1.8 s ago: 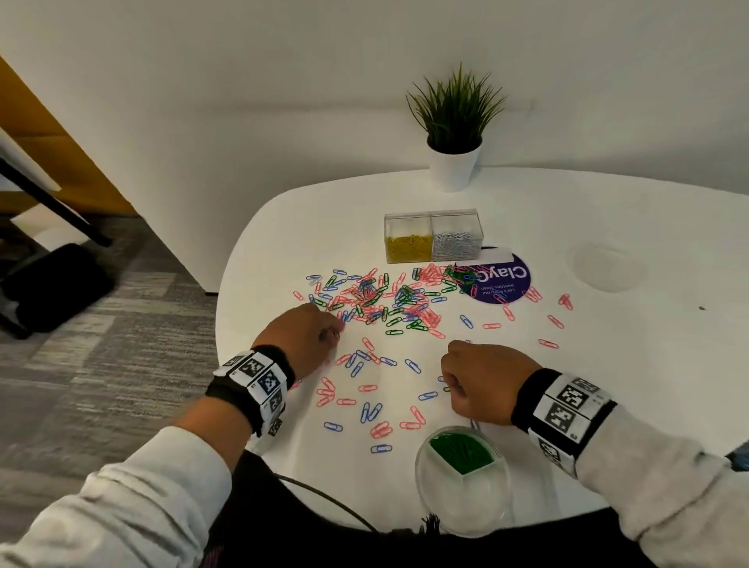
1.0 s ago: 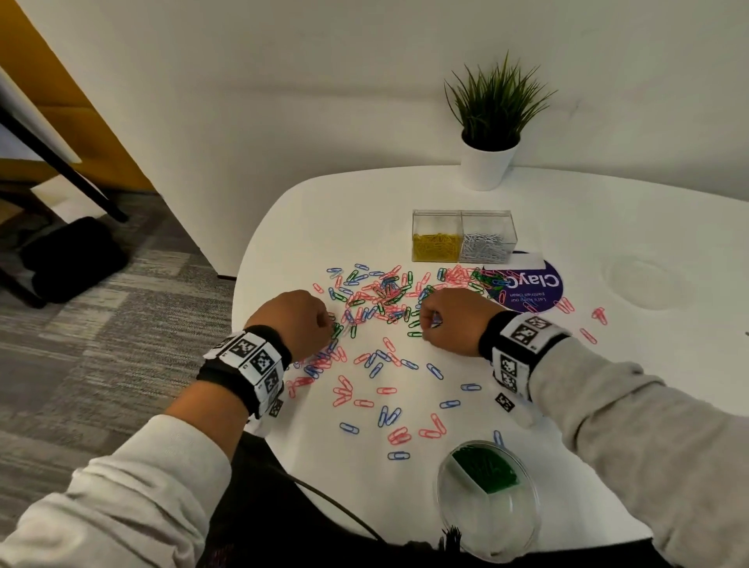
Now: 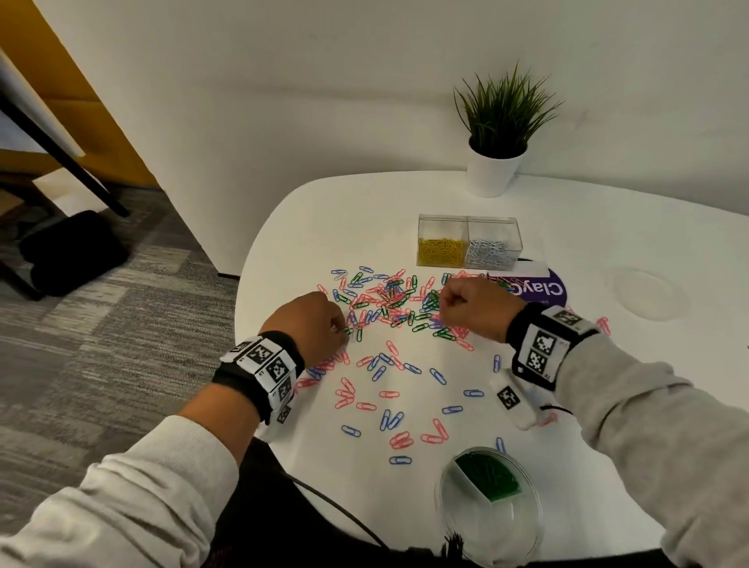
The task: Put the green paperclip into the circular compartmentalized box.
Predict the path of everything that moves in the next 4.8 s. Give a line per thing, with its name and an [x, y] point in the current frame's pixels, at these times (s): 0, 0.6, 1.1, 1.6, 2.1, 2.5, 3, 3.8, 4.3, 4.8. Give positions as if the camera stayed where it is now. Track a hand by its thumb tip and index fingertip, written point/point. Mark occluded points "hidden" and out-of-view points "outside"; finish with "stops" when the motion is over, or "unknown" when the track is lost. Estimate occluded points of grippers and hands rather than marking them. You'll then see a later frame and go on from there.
green paperclip: hidden [326, 313] [352, 315] [392, 356] [478, 405] hidden hidden hidden hidden hidden
left hand: [348, 331]/[344, 331] [318, 306]/[321, 308] [341, 308]/[355, 297] [383, 347]/[393, 338] [465, 407]/[468, 386] [375, 402]/[391, 403] [315, 339]/[321, 347] [315, 333]/[313, 343] [321, 345]/[323, 346] [322, 357]/[322, 359]
right hand: [443, 315]/[442, 317] [444, 330]/[449, 334] [506, 446]/[505, 452] [502, 459]/[473, 442] [489, 411]/[493, 405] [488, 472]/[476, 462] [460, 354]/[447, 353] [404, 328]/[385, 327] [386, 333]/[358, 332] [389, 334]/[389, 337]

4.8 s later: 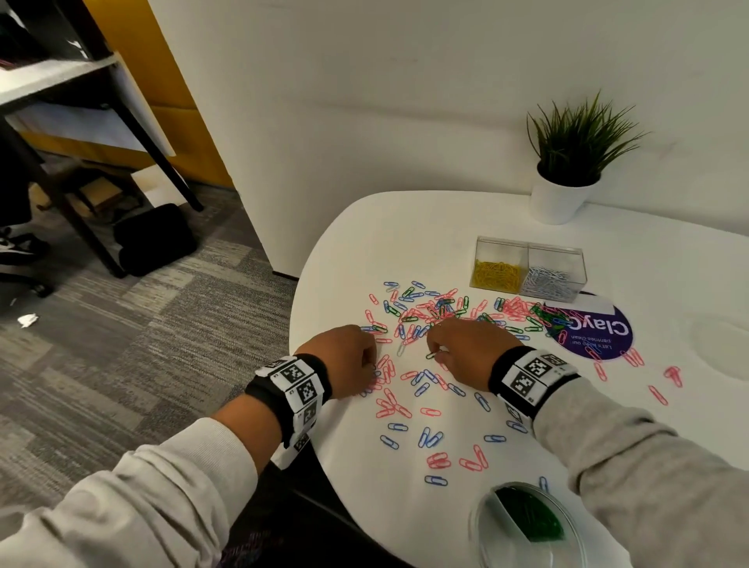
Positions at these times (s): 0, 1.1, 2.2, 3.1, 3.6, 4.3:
green paperclip: hidden hidden hidden [359, 331] [362, 324] [507, 475]
left hand: [368, 365]/[368, 367] [365, 346]/[362, 347] [365, 322]/[360, 323] [357, 329]/[356, 329] [358, 318]/[357, 323] [496, 467]/[500, 473]
right hand: [436, 352]/[436, 354] [445, 346]/[451, 343] [470, 348]/[477, 351] [451, 330]/[448, 330] [466, 341]/[473, 340] [476, 379]/[492, 373]

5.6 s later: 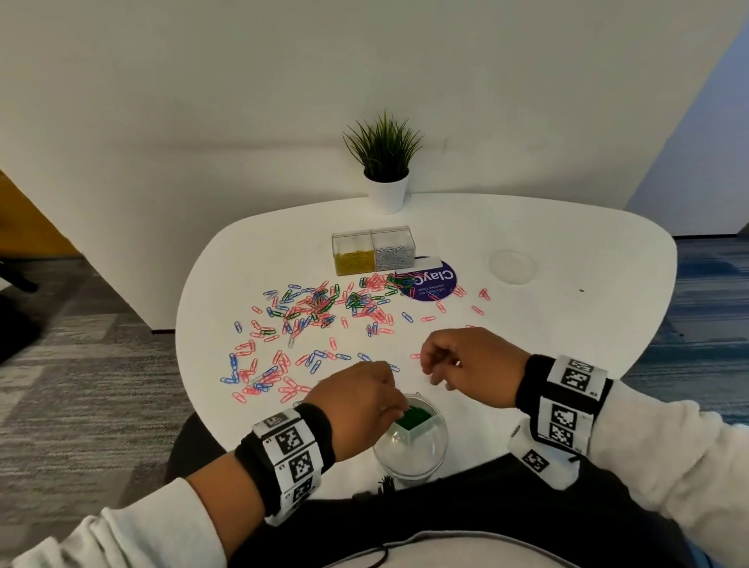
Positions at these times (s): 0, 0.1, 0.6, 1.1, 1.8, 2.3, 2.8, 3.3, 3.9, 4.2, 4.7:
left hand: [403, 409]/[411, 408] [396, 408]/[406, 405] [345, 365]/[349, 364] [367, 290]/[370, 297] [385, 283]/[385, 286] [389, 290]/[384, 288] [377, 282]/[375, 285] [370, 284]/[374, 289] [377, 305]/[370, 299] [381, 290]/[374, 293] [364, 274]/[369, 265]
right hand: [440, 368]/[428, 372] [447, 361]/[439, 363] [420, 285]/[410, 281] [412, 282]/[409, 272] [411, 281]/[410, 275] [406, 281]/[408, 280] [407, 283]/[405, 284] [409, 283]/[415, 283] [405, 286]/[409, 284] [405, 285]/[410, 287] [404, 272]/[395, 278]

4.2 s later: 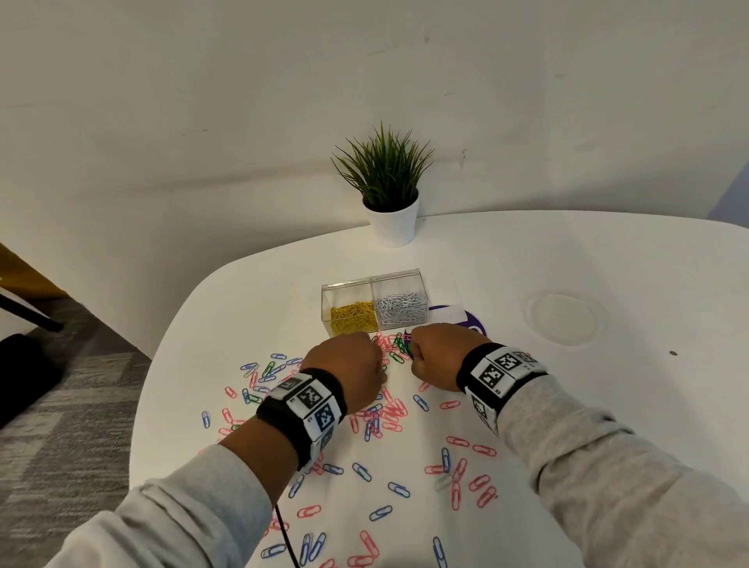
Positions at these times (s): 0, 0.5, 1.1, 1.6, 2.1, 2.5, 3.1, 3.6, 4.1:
bunch of green paperclips: [405, 345] [403, 347] [409, 348] hidden hidden hidden hidden hidden [485, 360]
left hand: [384, 363]/[376, 364] [360, 344]/[366, 330] [394, 360]/[397, 360] [395, 358]/[395, 361] [391, 368]/[393, 372] [384, 363]/[374, 368] [374, 332]/[373, 334] [357, 332]/[362, 329] [343, 336]/[341, 345]
right hand: [416, 354]/[423, 355] [413, 338]/[402, 342] [423, 352]/[417, 356] [427, 315]/[439, 331] [419, 350]/[424, 354] [428, 345]/[436, 350] [402, 319]/[411, 336] [404, 336]/[404, 342] [448, 365]/[453, 380]

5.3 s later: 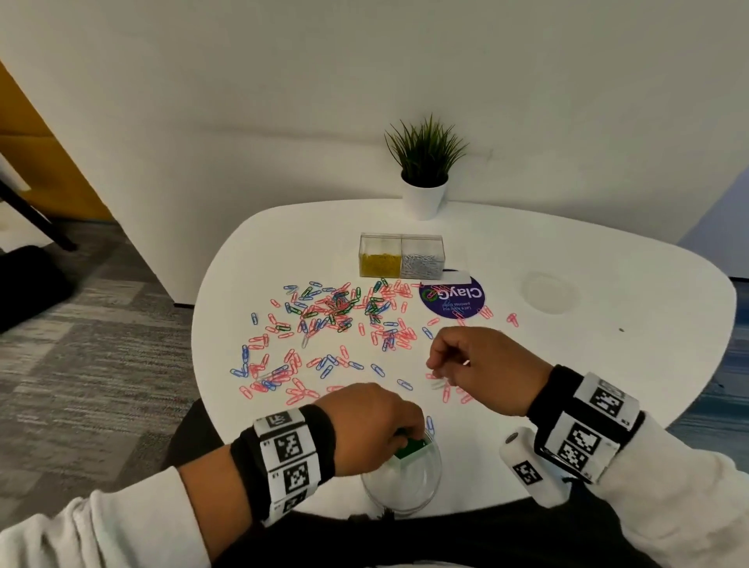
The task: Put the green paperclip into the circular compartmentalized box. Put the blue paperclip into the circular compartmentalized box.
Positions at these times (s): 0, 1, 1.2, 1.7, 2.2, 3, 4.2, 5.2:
left hand: [405, 435]/[420, 432] [335, 295]/[345, 296] [344, 293]/[350, 293] [346, 297]/[342, 299] [350, 301]/[350, 301] [334, 291]/[344, 283] [333, 291]/[337, 294] [332, 293]/[345, 284]
right hand: [444, 368]/[434, 370] [387, 281]/[386, 281] [386, 280]/[385, 273] [390, 287]/[387, 286] [382, 286]/[385, 285] [390, 282]/[397, 282] [381, 280]/[378, 278] [358, 292]/[363, 290]

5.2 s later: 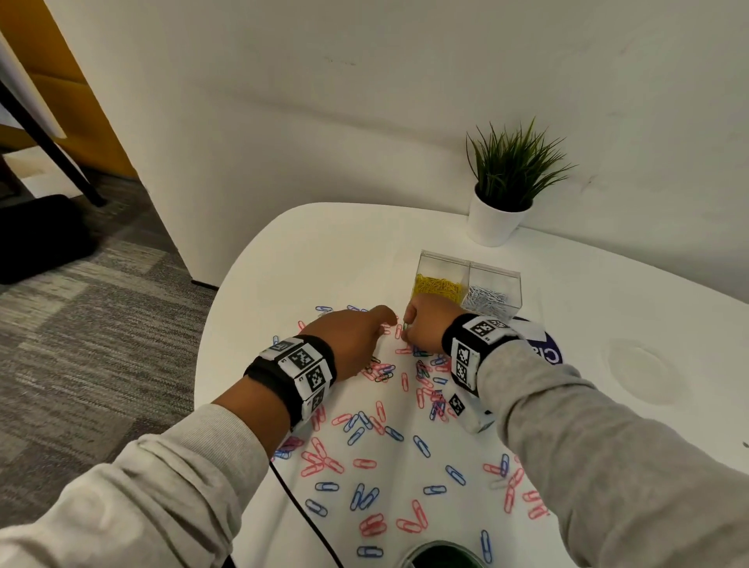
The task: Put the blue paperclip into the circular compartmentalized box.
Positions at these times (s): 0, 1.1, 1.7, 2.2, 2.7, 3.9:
left hand: [375, 329]/[392, 318] [409, 497]/[434, 510] outside/[472, 567] [338, 462]/[350, 416] [377, 363]/[380, 364] [379, 371]/[374, 375]
right hand: [405, 330]/[411, 327] outside/[429, 561] outside/[486, 559] [453, 392]/[426, 362] [442, 359]/[436, 364] [428, 366]/[426, 366]

